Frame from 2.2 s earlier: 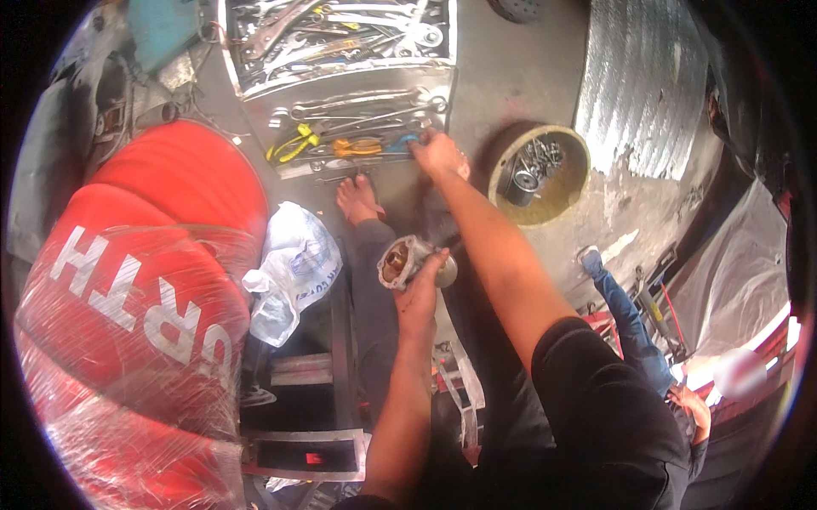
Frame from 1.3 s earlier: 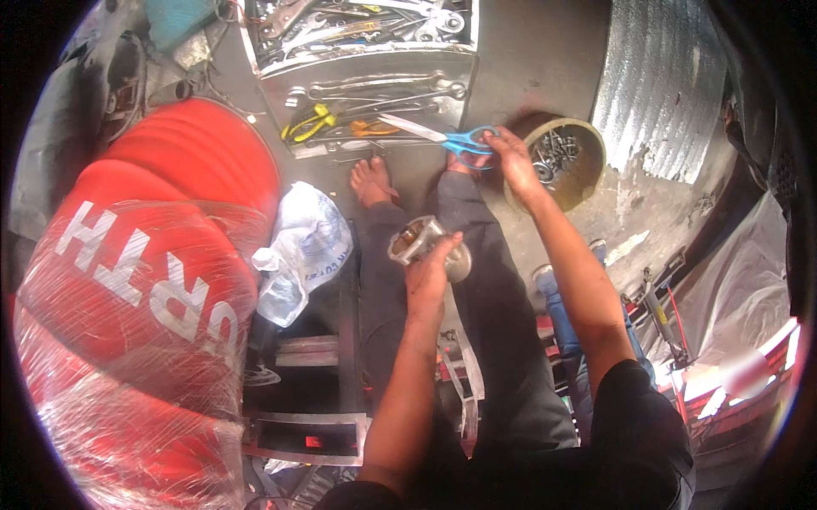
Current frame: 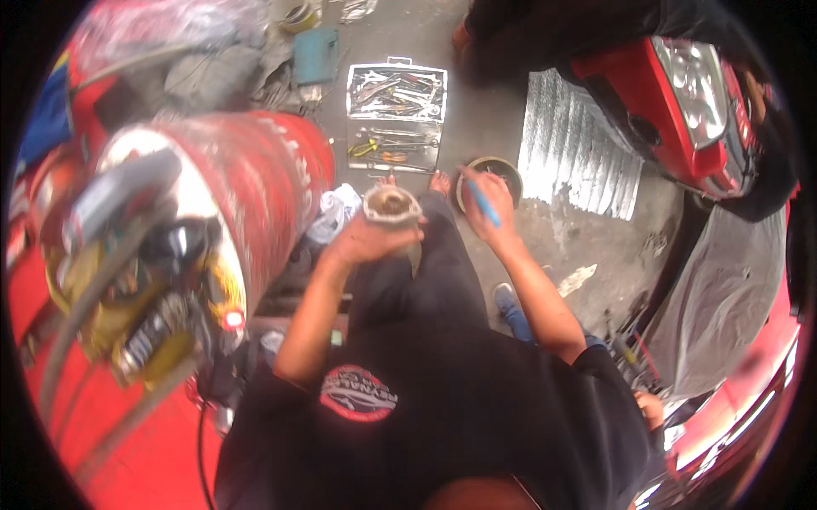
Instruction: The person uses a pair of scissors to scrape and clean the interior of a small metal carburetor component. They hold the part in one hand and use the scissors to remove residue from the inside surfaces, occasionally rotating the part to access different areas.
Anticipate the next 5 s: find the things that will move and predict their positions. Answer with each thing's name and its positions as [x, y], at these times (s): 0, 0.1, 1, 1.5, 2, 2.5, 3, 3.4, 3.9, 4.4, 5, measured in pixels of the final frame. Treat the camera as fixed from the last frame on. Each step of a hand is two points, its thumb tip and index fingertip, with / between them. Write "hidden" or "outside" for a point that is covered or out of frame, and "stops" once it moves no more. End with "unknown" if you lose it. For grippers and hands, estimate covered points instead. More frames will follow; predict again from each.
blue-handled scissors: [479, 198] [509, 171] [315, 311] [311, 318] [304, 323] [300, 320] [300, 319] [301, 319] [294, 307] [296, 318] [300, 316]
small metal carburetor part: [392, 208] [379, 201] [266, 279] [273, 283] [271, 276] [271, 274] [271, 276] [274, 273] [271, 276] stops
left hand: [418, 235]/[421, 219] [408, 228]/[403, 207] [282, 276]/[272, 275] [284, 278]/[278, 272] [282, 269]/[271, 265] [285, 266]/[271, 263] [279, 267]/[270, 261] [285, 262]/[272, 259] [282, 266]/[272, 262] [276, 264]/[270, 256] [273, 265]/[274, 260]
right hand: [467, 193]/[461, 168] [486, 185]/[483, 171] [334, 304]/[299, 300] [324, 304]/[285, 305] [314, 312]/[276, 307] [316, 309]/[276, 305] [311, 306]/[277, 299] [311, 307]/[279, 301] [306, 299]/[275, 290] [309, 313]/[276, 303] [312, 305]/[278, 298]

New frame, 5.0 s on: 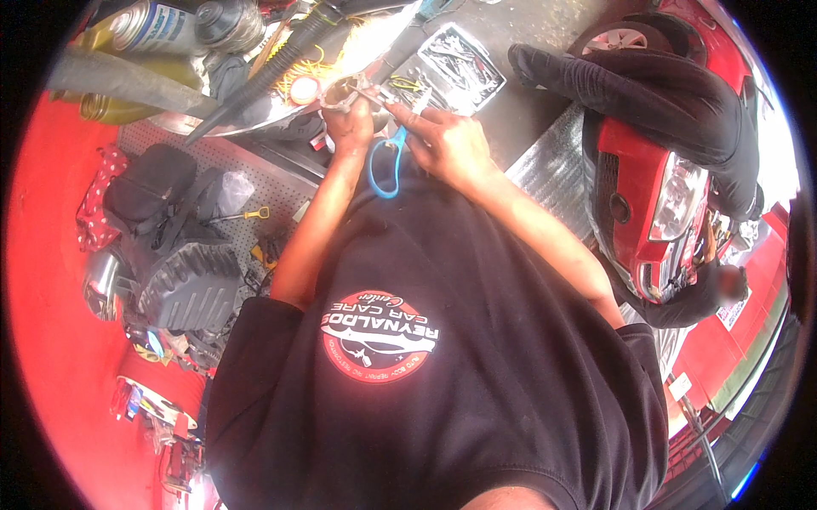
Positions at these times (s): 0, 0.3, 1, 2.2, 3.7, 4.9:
blue-handled scissors: [391, 140] [388, 132] [375, 129] [518, 169] [427, 161] [431, 118]
small metal carburetor part: [347, 96] [346, 96] [335, 93] [507, 121] [400, 161] [392, 112]
small yellow cardboard box: hidden [632, 319] [632, 319] [632, 319] [277, 184] [259, 208]
left hand: [369, 87]/[369, 85] [370, 86]/[370, 82] [354, 99]/[361, 89] [499, 142]/[527, 152] [414, 132]/[422, 119] [427, 124]/[429, 95]
right hand: [415, 138]/[390, 107] [416, 129]/[389, 93] [398, 130]/[386, 99] [523, 266]/[548, 236] [297, 183]/[300, 170] [454, 141]/[442, 91]

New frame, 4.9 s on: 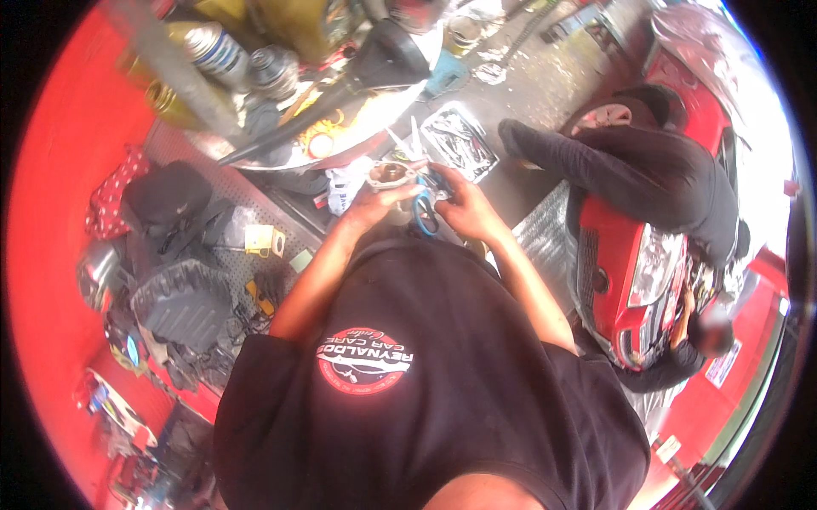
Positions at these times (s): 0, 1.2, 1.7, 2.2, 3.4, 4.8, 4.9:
blue-handled scissors: [423, 185] [473, 182] [417, 171] [400, 161] [403, 152] [409, 144] [408, 142]
small metal carburetor part: [391, 176] [357, 163] [359, 153] [363, 152] stops
left hand: [418, 189]/[423, 164] [382, 170]/[383, 156] [384, 154]/[375, 145] [385, 154]/[370, 148] [388, 156]/[380, 150] [390, 154]/[385, 147] [390, 154]/[387, 150]
right hand: [439, 206]/[434, 162] [455, 180]/[443, 178] [414, 191]/[422, 186] [405, 188]/[414, 176] [407, 172]/[412, 165] [409, 163]/[414, 155] [406, 162]/[412, 154]

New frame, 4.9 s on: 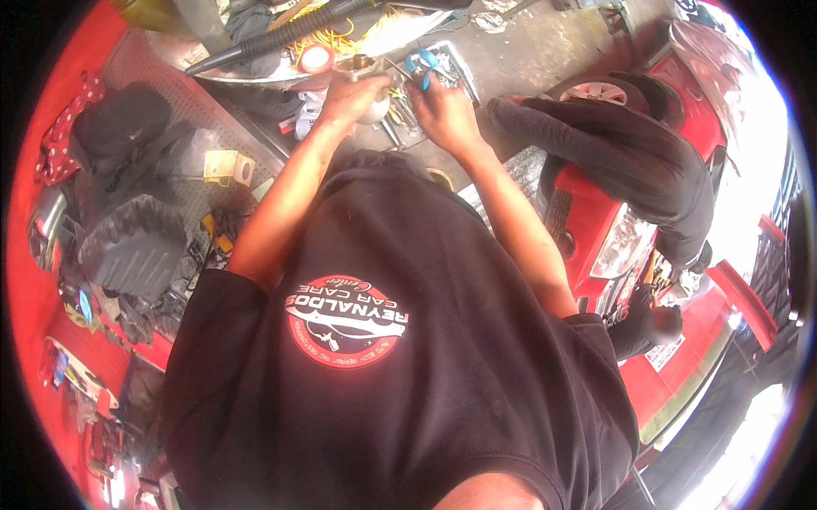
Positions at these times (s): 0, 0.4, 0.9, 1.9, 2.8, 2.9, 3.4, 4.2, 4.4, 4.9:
blue-handled scissors: [415, 70] [405, 69] [401, 69] [433, 63] [415, 69] [412, 68] [418, 61] [408, 64] [415, 62] [436, 83]
small metal carburetor part: [360, 70] [360, 68] [361, 70] [362, 71] [357, 69] [358, 70] [358, 70] [358, 70] [357, 72] [336, 89]
left hand: [387, 79]/[383, 75] [387, 72]/[382, 77] [390, 78]/[384, 70] [394, 83]/[386, 64] [383, 83]/[377, 74] [384, 83]/[378, 73] [384, 84]/[380, 71] [380, 82]/[380, 72] [379, 82]/[379, 73] [354, 99]/[356, 90]
right hand: [409, 90]/[416, 84] [403, 92]/[412, 88] [409, 95]/[416, 89] [427, 87]/[428, 78] [422, 85]/[422, 78] [420, 81]/[420, 73] [414, 79]/[420, 75] [410, 79]/[415, 77] [407, 80]/[412, 75] [411, 87]/[415, 80]

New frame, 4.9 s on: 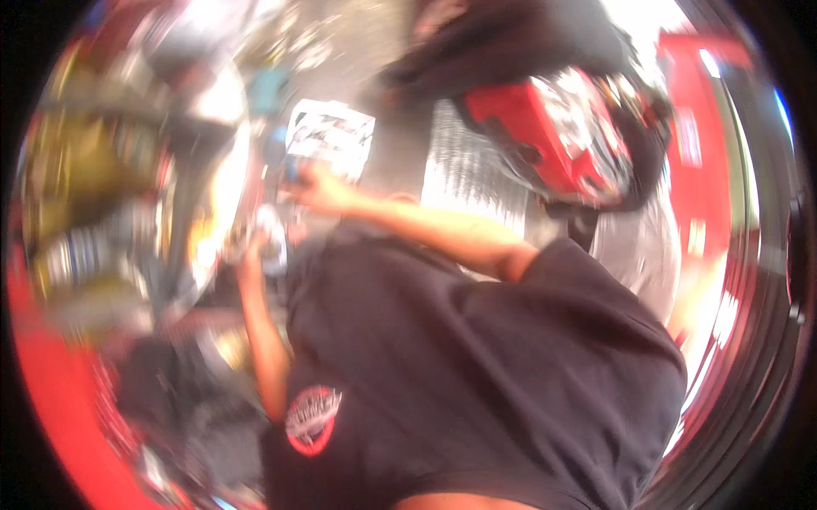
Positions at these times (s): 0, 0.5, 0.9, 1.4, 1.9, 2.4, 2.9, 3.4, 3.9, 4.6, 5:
blue-handled scissors: [294, 171] [345, 150] [395, 156] [427, 153] [385, 188] [345, 187] [311, 241] [284, 254] [277, 246] [274, 237] [267, 233]
small metal carburetor part: [245, 237] [299, 191] [333, 188] [343, 171] [325, 159] [238, 214] [251, 216] [239, 224] stops
left hand: [261, 233]/[258, 223] [317, 200]/[313, 177] [348, 190]/[351, 166] [367, 171]/[368, 167] [327, 159]/[325, 151] [265, 209]/[237, 198] [268, 214]/[239, 217] [257, 224]/[224, 223] stops
right hand: [280, 195]/[281, 182] [312, 182]/[316, 175] [352, 173]/[355, 164] [407, 153]/[400, 152] [371, 205]/[366, 198] [349, 208]/[344, 198] [327, 232]/[302, 213] [305, 248]/[280, 232] [301, 241]/[279, 226] [297, 235]/[278, 220] [296, 233]/[274, 217]

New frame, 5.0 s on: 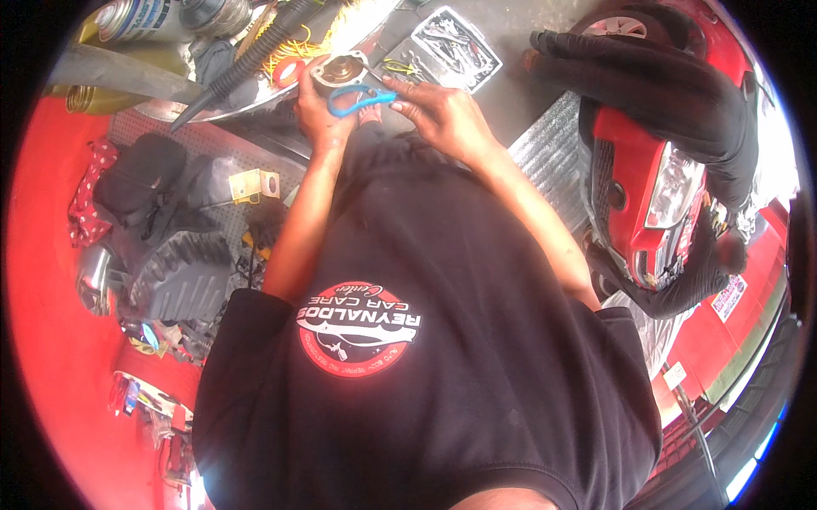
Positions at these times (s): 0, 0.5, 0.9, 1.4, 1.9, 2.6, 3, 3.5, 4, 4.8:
blue-handled scissors: [370, 96] [370, 105] [369, 95] [363, 113] [371, 111] [375, 111] [377, 102] [383, 104] [395, 90] [495, 159]
right hand: [401, 114]/[389, 84] [400, 115]/[386, 86] [400, 109]/[387, 83] [396, 125]/[387, 97] [398, 126]/[390, 101] [403, 115]/[389, 88] [407, 109]/[388, 85] [406, 110]/[388, 81] [421, 102]/[411, 76] [487, 175]/[488, 169]

